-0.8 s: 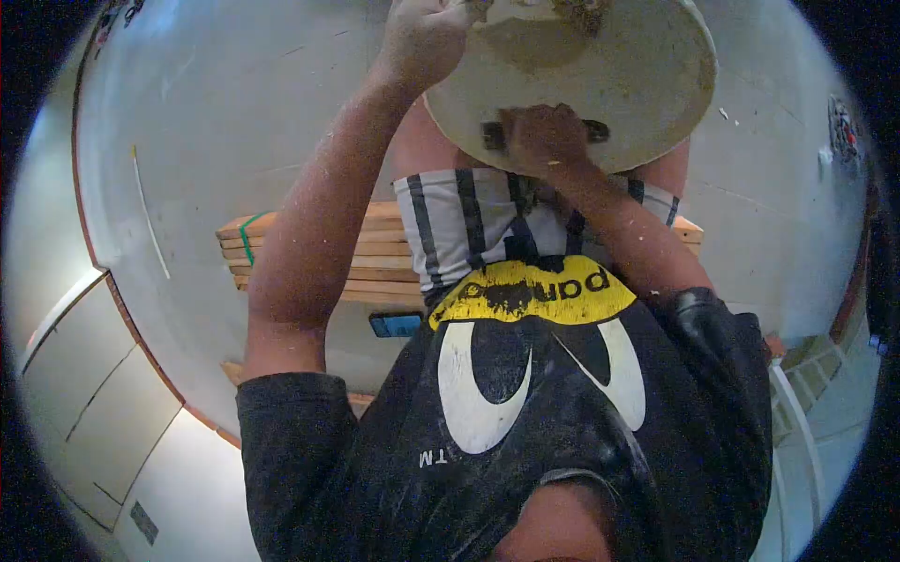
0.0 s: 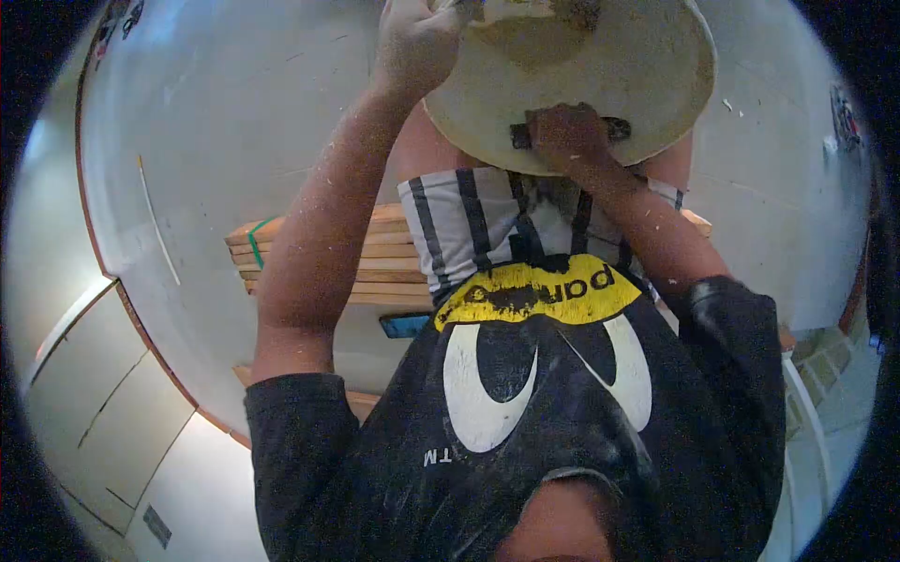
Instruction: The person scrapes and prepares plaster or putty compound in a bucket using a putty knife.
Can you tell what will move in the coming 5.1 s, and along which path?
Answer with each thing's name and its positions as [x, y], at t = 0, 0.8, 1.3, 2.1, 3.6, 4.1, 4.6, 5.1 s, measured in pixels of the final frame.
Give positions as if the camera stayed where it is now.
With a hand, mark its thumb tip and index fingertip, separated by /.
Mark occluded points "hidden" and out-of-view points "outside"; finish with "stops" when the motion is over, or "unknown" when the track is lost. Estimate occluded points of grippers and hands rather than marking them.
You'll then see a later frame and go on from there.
white plastic bucket with blue label: [570, 70] [570, 71] [568, 62] [565, 3] [568, 44] [569, 51] [570, 58] [564, 15]
black-handled putty knife: [568, 133] [551, 137] [561, 115] [571, 29] [618, 107] [600, 115] [582, 123] [552, 46]
right hand: [508, 130]/[513, 122] [512, 128]/[522, 126] [520, 111]/[530, 108] [539, 38]/[541, 40] [583, 120]/[587, 104] unknown

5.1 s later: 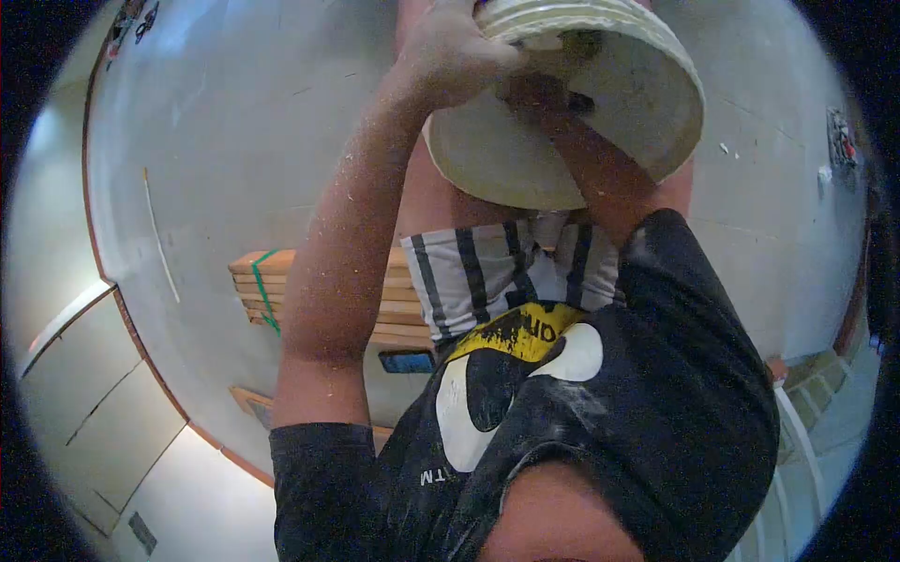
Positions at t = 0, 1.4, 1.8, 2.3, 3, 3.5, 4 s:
white plastic bucket with blue label: [562, 91] [577, 114] [582, 109] [583, 94] [624, 75] [586, 70] [569, 62]
black-handled putty knife: [551, 98] [480, 147] [464, 144] [455, 140] [507, 133] [590, 108] [593, 69]
left hand: [515, 45]/outside outside [488, 9]/[500, 7] [482, 0]/outside [564, 24]/outside outside [471, 27]/[444, 10]
right hand: [514, 99]/[523, 93] [451, 131]/[461, 131] [437, 125]/[450, 117] [435, 118]/[445, 113] [471, 113]/[478, 119] [541, 107]/[547, 108] [548, 74]/[556, 74]

